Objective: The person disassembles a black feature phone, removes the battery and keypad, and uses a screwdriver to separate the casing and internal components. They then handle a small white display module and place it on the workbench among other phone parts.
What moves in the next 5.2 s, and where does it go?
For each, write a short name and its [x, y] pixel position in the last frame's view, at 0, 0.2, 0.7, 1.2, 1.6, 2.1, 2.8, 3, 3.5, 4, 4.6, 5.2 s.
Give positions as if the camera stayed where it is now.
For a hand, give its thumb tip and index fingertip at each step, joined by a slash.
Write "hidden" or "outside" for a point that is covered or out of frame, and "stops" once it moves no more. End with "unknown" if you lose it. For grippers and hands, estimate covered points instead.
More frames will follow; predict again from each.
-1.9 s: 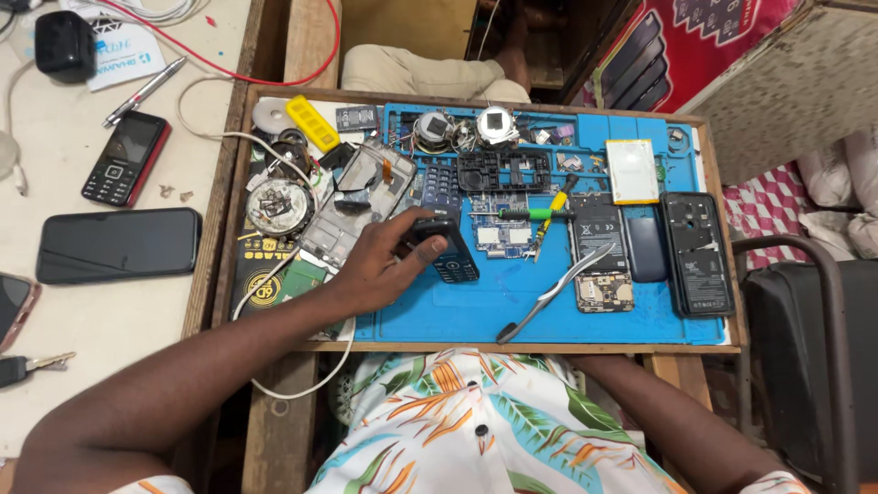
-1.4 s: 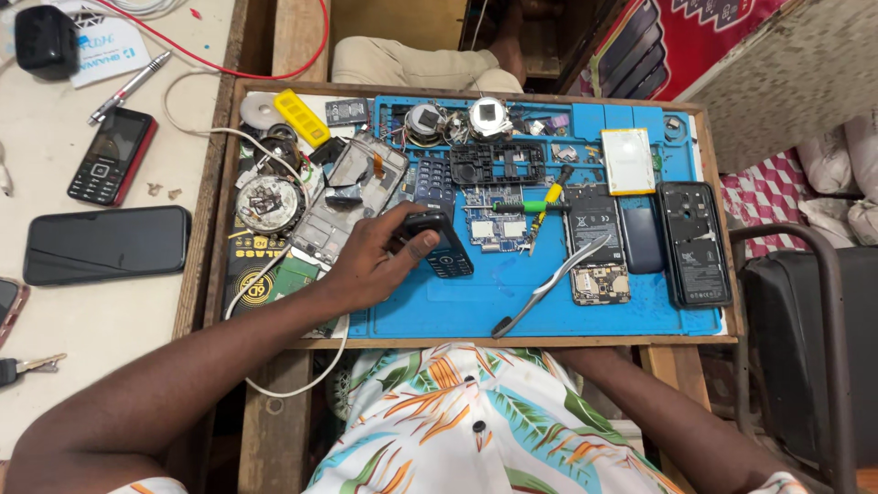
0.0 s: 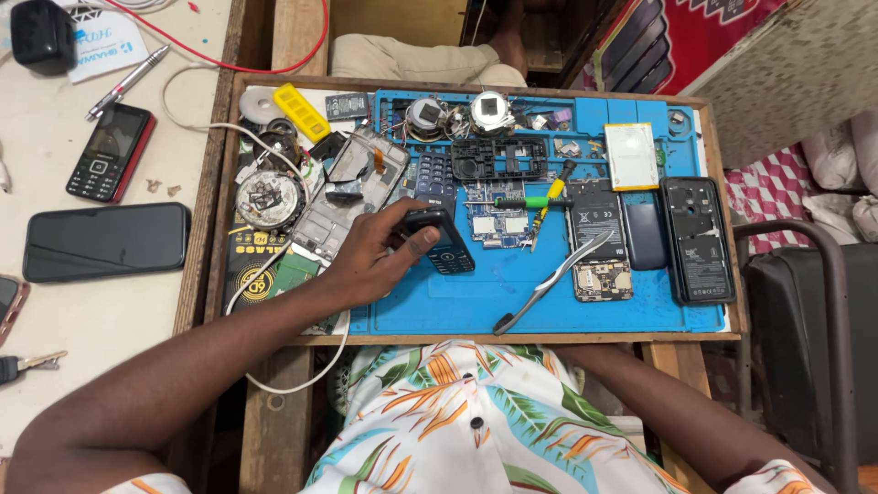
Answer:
black feature phone: [442, 240] [439, 238] [428, 265] [451, 305] [453, 307] [451, 308] [449, 310] [451, 310] [450, 310] [454, 322] stops
left hand: [437, 235]/[433, 218] [433, 231]/[431, 216] [431, 265]/[430, 233] [433, 288]/[460, 261] [440, 296]/[465, 267] [439, 296]/[468, 272] [438, 298]/[468, 273] [440, 302]/[469, 274] [437, 307]/[471, 279] [438, 347]/[465, 293] stops
right hand: [535, 325]/[537, 298] [531, 344]/[532, 326] [513, 343]/[484, 288] [473, 291]/[465, 253] [473, 292]/[472, 258] [476, 294]/[473, 263] [480, 282]/[472, 260] [476, 297]/[475, 264] [477, 309]/[483, 274] [486, 324]/[476, 303] stops

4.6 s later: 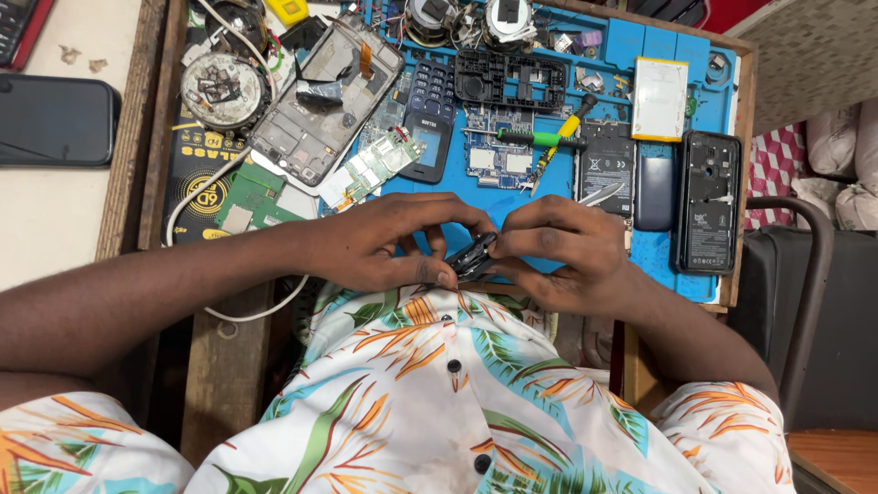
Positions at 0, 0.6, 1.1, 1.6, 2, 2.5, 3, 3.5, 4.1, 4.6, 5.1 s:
black feature phone: [472, 258] [476, 259] [472, 253] [470, 245] [472, 247] [480, 272] [494, 284] [477, 236] [473, 237] stops
left hand: [450, 284]/[487, 231] [453, 283]/[488, 232] [453, 278]/[486, 225] [460, 276]/[500, 218] [467, 277]/[478, 216] [468, 308]/[478, 252] [464, 318]/[504, 269] [447, 254]/[477, 214] [442, 252]/[469, 220] [462, 273]/[465, 238] [462, 262]/[458, 244]
right hand: [498, 263]/[499, 245] [504, 264]/[503, 247] [502, 260]/[495, 239] [505, 242]/[489, 235] [495, 254]/[498, 228] [501, 294]/[512, 267] [503, 301]/[522, 250] [483, 249]/[494, 225] [482, 257]/[489, 235] [478, 263]/[485, 224] [482, 248]/[483, 222]

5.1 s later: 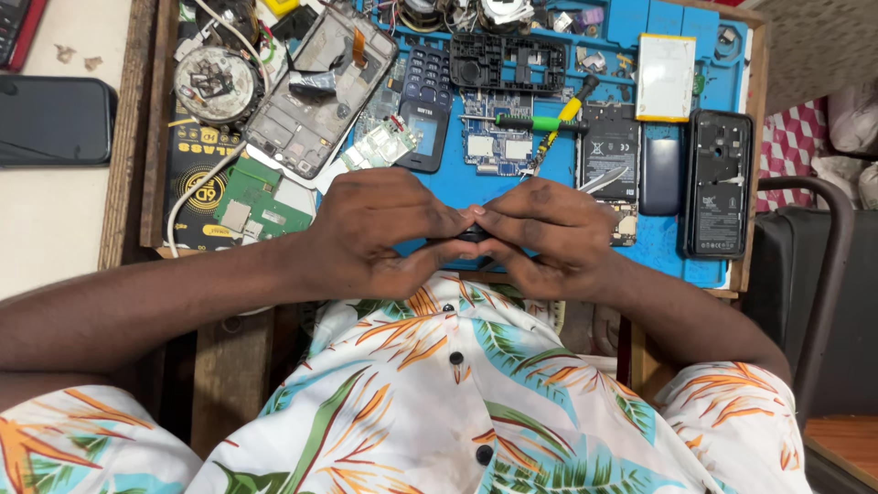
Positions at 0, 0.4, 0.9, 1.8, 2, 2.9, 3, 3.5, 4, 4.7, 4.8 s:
black feature phone: [473, 233] [481, 232] [473, 257] [642, 429] [674, 436] [678, 423] [680, 421] [674, 404] [680, 408] [502, 195] [499, 189]
left hand: [462, 252]/[457, 233] [471, 266]/[438, 239] [467, 283]/[433, 260] [515, 421]/[535, 388] [520, 396]/[538, 371] [513, 359]/[526, 342] [510, 356]/[522, 339] [500, 356]/[513, 344] [510, 354]/[528, 346] [467, 178]/[478, 166] [458, 159]/[463, 162]
right hand: [484, 237]/[483, 211] [502, 237]/[505, 208] [474, 276]/[516, 253] [630, 394]/[658, 395] [642, 400]/[687, 417] [643, 406]/[669, 409] [638, 411]/[671, 411] [652, 419]/[668, 409] [645, 410]/[668, 407] [537, 219]/[537, 174] [526, 208]/[522, 170]

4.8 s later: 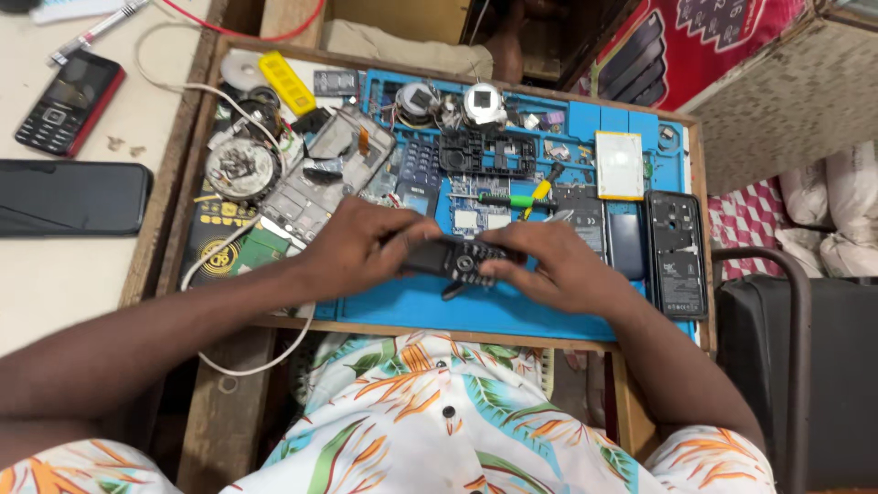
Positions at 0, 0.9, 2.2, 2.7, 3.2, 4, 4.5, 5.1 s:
black feature phone: [464, 259] [444, 256] [449, 247] [446, 248] [448, 247] stops
green and black screwdriver: [514, 200] [514, 200] [517, 208] [489, 260] [495, 251] [468, 274] [444, 286] [425, 287]
grey and white toothbrush: [505, 255] [528, 213] [514, 212] stops
left hand: [426, 234]/[431, 236] [414, 291]/[427, 232] [407, 288]/[425, 233] [410, 279]/[422, 255] [412, 279]/[413, 262] [416, 282]/[417, 269] [418, 282]/[424, 264] [420, 277]/[427, 257]
right hand: [488, 276]/[484, 243] [521, 223]/[530, 197] [511, 221]/[513, 198] [482, 281]/[488, 250] [492, 266]/[495, 244] [464, 292]/[483, 254] [440, 301]/[453, 277] [425, 308]/[428, 291]

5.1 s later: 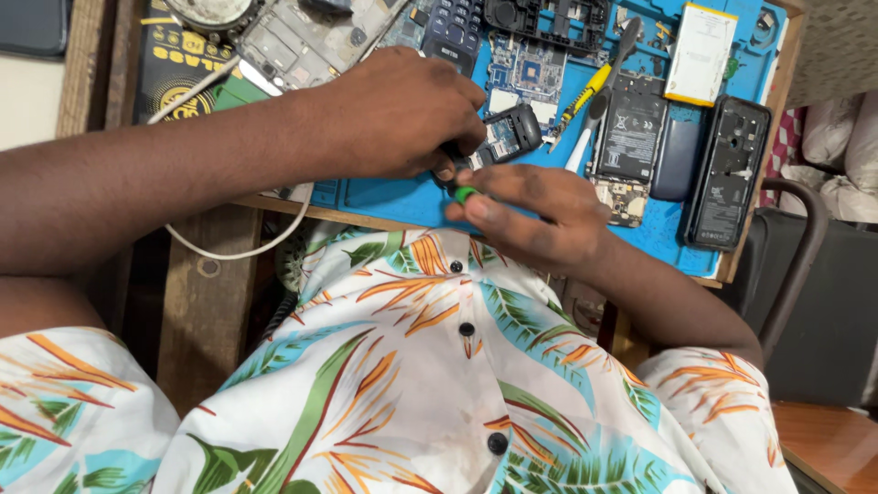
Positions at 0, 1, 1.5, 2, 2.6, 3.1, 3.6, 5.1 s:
black feature phone: [494, 143] [494, 141] [493, 140] [459, 152] [454, 164] [455, 166] [455, 166] [446, 168]
green and black screwdriver: [466, 196] [479, 211] [517, 207] [572, 137] [654, 50] [654, 66] [667, 55] [593, 96]
white circuit board with small display: hidden hidden hidden [408, 44] [408, 44] [408, 44] [408, 44] [372, 42]
left hand: [444, 175]/[457, 150] [445, 176]/[460, 149] [445, 176]/[460, 146] [427, 208]/[422, 164] [424, 198]/[471, 164] [426, 202]/[472, 155] [428, 205]/[481, 150] [396, 52]/[431, 16]
right hand: [454, 219]/[473, 204] [461, 235]/[471, 219] [494, 235]/[536, 204] [547, 163]/[610, 110] [629, 70]/outside [632, 77]/[694, 14] [639, 62]/[703, 9] [571, 115]/[654, 45]

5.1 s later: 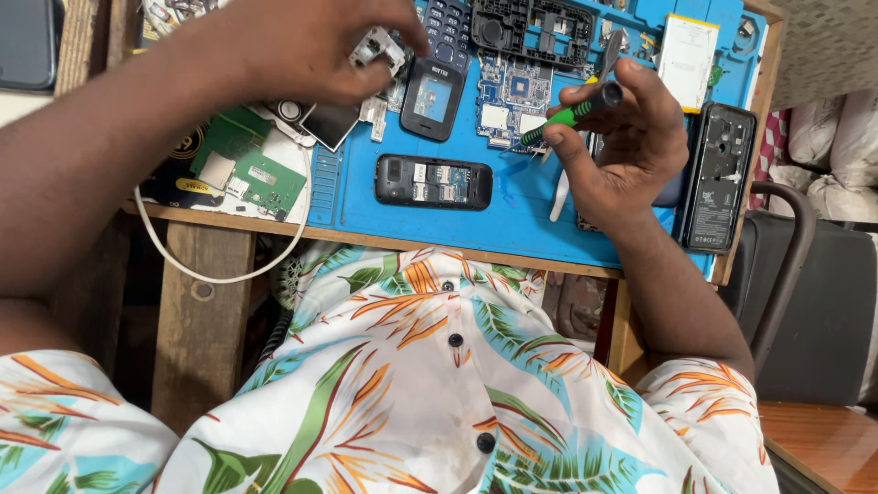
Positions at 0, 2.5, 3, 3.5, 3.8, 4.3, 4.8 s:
green and black screwdriver: [571, 114] [599, 95] [580, 99] stops
white circuit board with small display: [364, 69] [356, 97] stops
right hand: [552, 131]/[623, 68] [583, 110]/[656, 69] [569, 119]/[629, 76] stops

